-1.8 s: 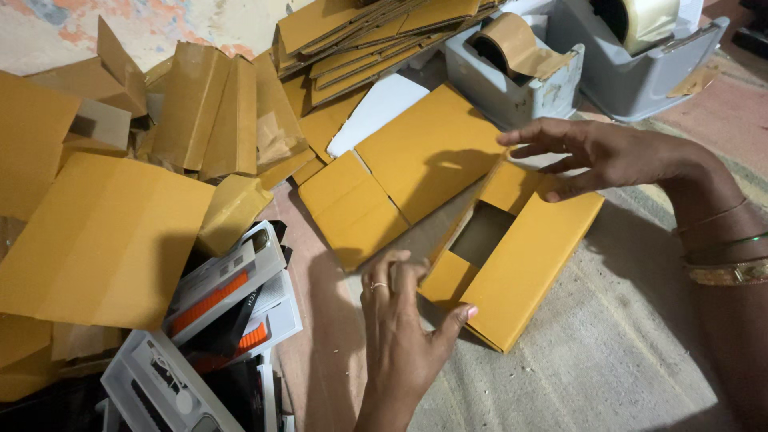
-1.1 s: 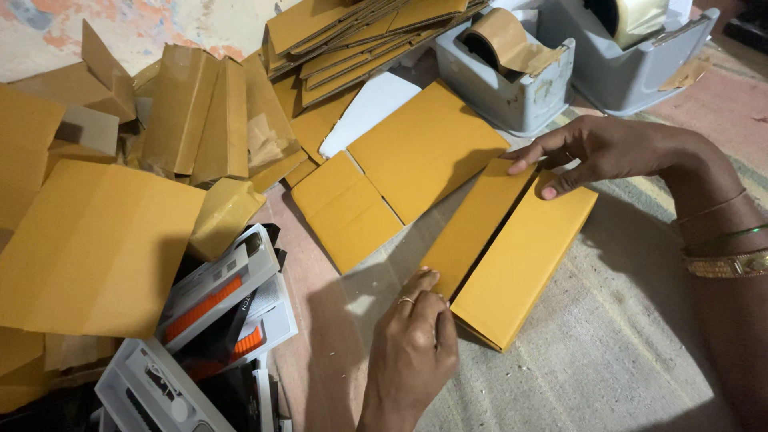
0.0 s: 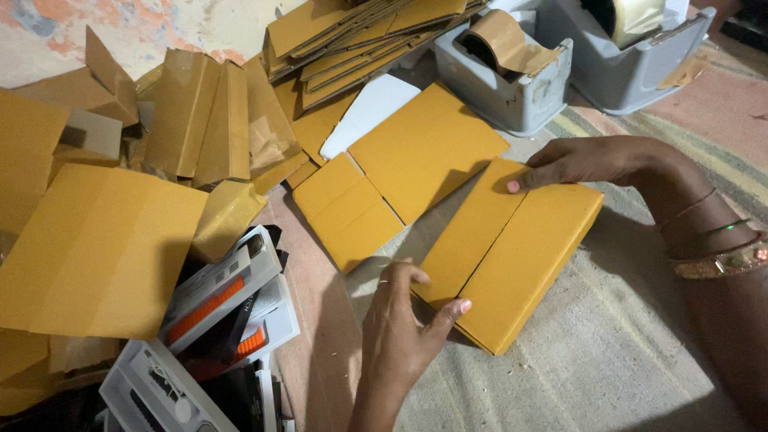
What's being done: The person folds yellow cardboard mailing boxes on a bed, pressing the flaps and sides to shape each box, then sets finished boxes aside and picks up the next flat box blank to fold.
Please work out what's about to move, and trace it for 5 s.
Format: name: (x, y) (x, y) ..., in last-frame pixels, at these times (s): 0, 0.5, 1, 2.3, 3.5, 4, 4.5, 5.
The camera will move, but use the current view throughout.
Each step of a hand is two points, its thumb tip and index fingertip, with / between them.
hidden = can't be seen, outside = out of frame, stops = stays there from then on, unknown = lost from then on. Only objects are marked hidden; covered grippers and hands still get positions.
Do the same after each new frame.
yellow cardboard mailing box: (506, 252) (481, 214) (445, 212) (439, 209) (443, 208) (441, 210) (438, 207) (432, 213)
left hand: (468, 302)/(421, 279) (439, 279)/(394, 240) (406, 266)/(385, 241) (388, 248)/(351, 223) (391, 249)/(351, 214) (392, 253)/(356, 220) (444, 252)/(368, 198) (510, 225)/(444, 137)
right hand: (509, 185)/(534, 170) (520, 154)/(499, 133) (482, 138)/(455, 121) (486, 132)/(468, 119) (489, 131)/(463, 125) (488, 134)/(470, 123) (485, 131)/(469, 118) (478, 133)/(463, 122)

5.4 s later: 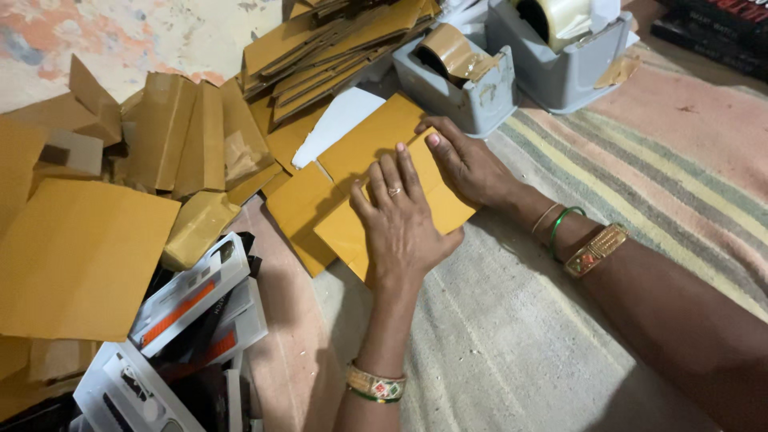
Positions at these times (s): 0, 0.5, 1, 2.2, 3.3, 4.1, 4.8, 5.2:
yellow cardboard mailing box: (395, 210) (400, 207) (403, 208) (407, 206) (394, 202) (433, 203) (410, 198) (409, 199)
left hand: (460, 224)/(395, 146) (413, 265)/(328, 206) (359, 251)/(334, 218) (367, 237)/(358, 219) (377, 243)/(353, 221) (401, 257)/(407, 237) (473, 213)/(415, 145) (482, 207)/(425, 125)
right hand: (430, 135)/(421, 127) (428, 136)/(420, 120) (435, 134)/(426, 125) (375, 243)/(359, 177) (444, 134)/(424, 119) (450, 140)/(433, 123) (428, 147)/(417, 110) (427, 148)/(413, 111)

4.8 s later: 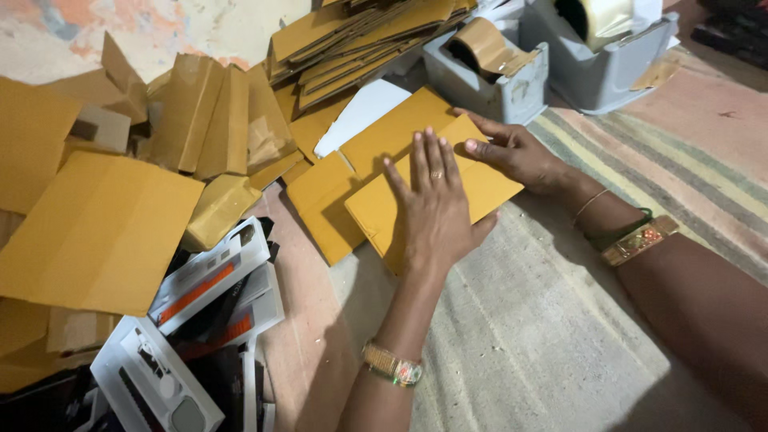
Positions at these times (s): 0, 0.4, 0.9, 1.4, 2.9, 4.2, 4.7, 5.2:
left hand: (495, 211)/(442, 139) (505, 206)/(453, 120) (474, 226)/(414, 143) (433, 238)/(345, 186) (383, 212)/(336, 192) (385, 225)/(363, 197) stops
right hand: (457, 141)/(446, 104) (456, 141)/(442, 105) (457, 142)/(444, 105) (459, 141)/(446, 106) (461, 141)/(448, 103) (396, 243)/(388, 167) (447, 147)/(458, 100) (390, 241)/(365, 199)

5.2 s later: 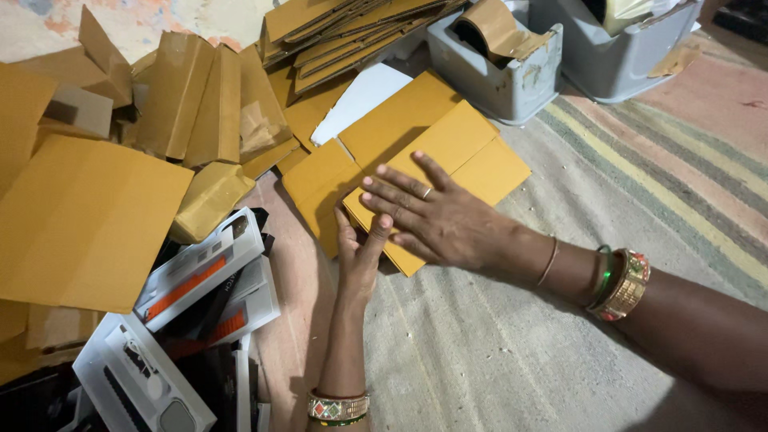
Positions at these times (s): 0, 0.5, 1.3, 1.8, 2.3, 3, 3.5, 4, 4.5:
left hand: (386, 216)/(361, 185) (386, 216)/(364, 188) (397, 208)/(369, 176) (397, 210)/(372, 178) (399, 207)/(373, 177) (397, 205)/(371, 176) (396, 207)/(371, 176) (405, 214)/(369, 172) (500, 227)/(420, 137)
right hand: (391, 235)/(365, 190) (415, 180)/(409, 123) (397, 216)/(361, 185) (431, 154)/(419, 132) (459, 127)/(452, 105) (420, 198)/(379, 179) (470, 130)/(449, 97) (486, 105)/(464, 90) (475, 100)/(450, 98)

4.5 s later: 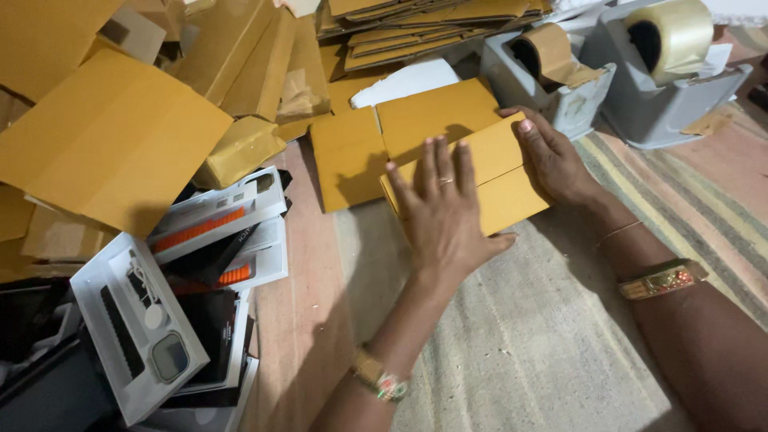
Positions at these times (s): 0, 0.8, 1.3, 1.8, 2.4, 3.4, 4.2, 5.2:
left hand: (514, 241)/(459, 138) (512, 230)/(469, 128) (480, 227)/(404, 148) (411, 174)/(373, 158) (417, 177)/(385, 159) (429, 196)/(418, 175) (427, 198)/(409, 174) (444, 196)/(365, 157)
right hand: (519, 115)/(493, 110) (515, 120)/(491, 115) (517, 119)/(490, 115) (523, 119)/(496, 118) (523, 117)/(497, 114) (468, 159)/(470, 113) (489, 156)/(496, 104) (527, 115)/(506, 114)

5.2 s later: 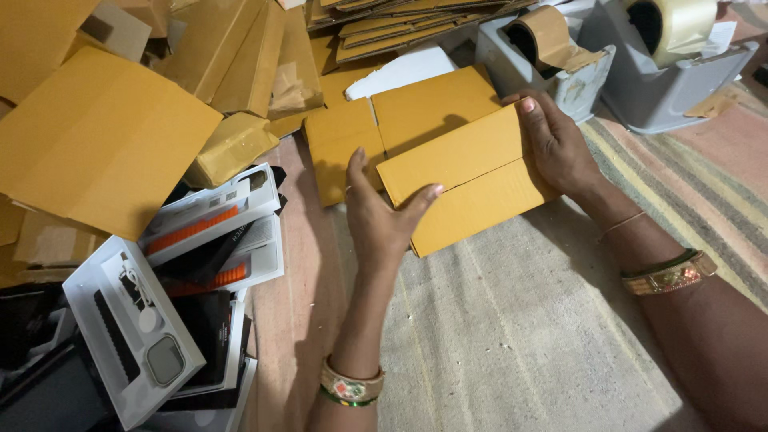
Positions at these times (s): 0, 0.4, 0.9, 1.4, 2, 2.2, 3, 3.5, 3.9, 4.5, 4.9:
yellow cardboard mailing box: (468, 179) (436, 194) (436, 196) (455, 194) (451, 195) (451, 195) (433, 201) (442, 201) (462, 189) stops
left hand: (441, 188)/(360, 151) (514, 237)/(459, 138) (503, 236)/(462, 133) (451, 257)/(423, 141) (431, 271)/(371, 164) (463, 265)/(398, 151) (495, 243)/(442, 143) (464, 238)/(383, 161) (426, 210)/(412, 187) (420, 202)/(407, 182) (420, 198)/(406, 181)
right hand: (525, 102)/(503, 102) (501, 119)/(486, 109) (495, 122)/(481, 113) (499, 119)/(486, 122) (501, 120)/(489, 122) (501, 119)/(488, 119) (488, 127)/(477, 122) (489, 127)/(478, 127) (520, 106)/(497, 107) (427, 208)/(404, 174) (480, 152)/(467, 116)

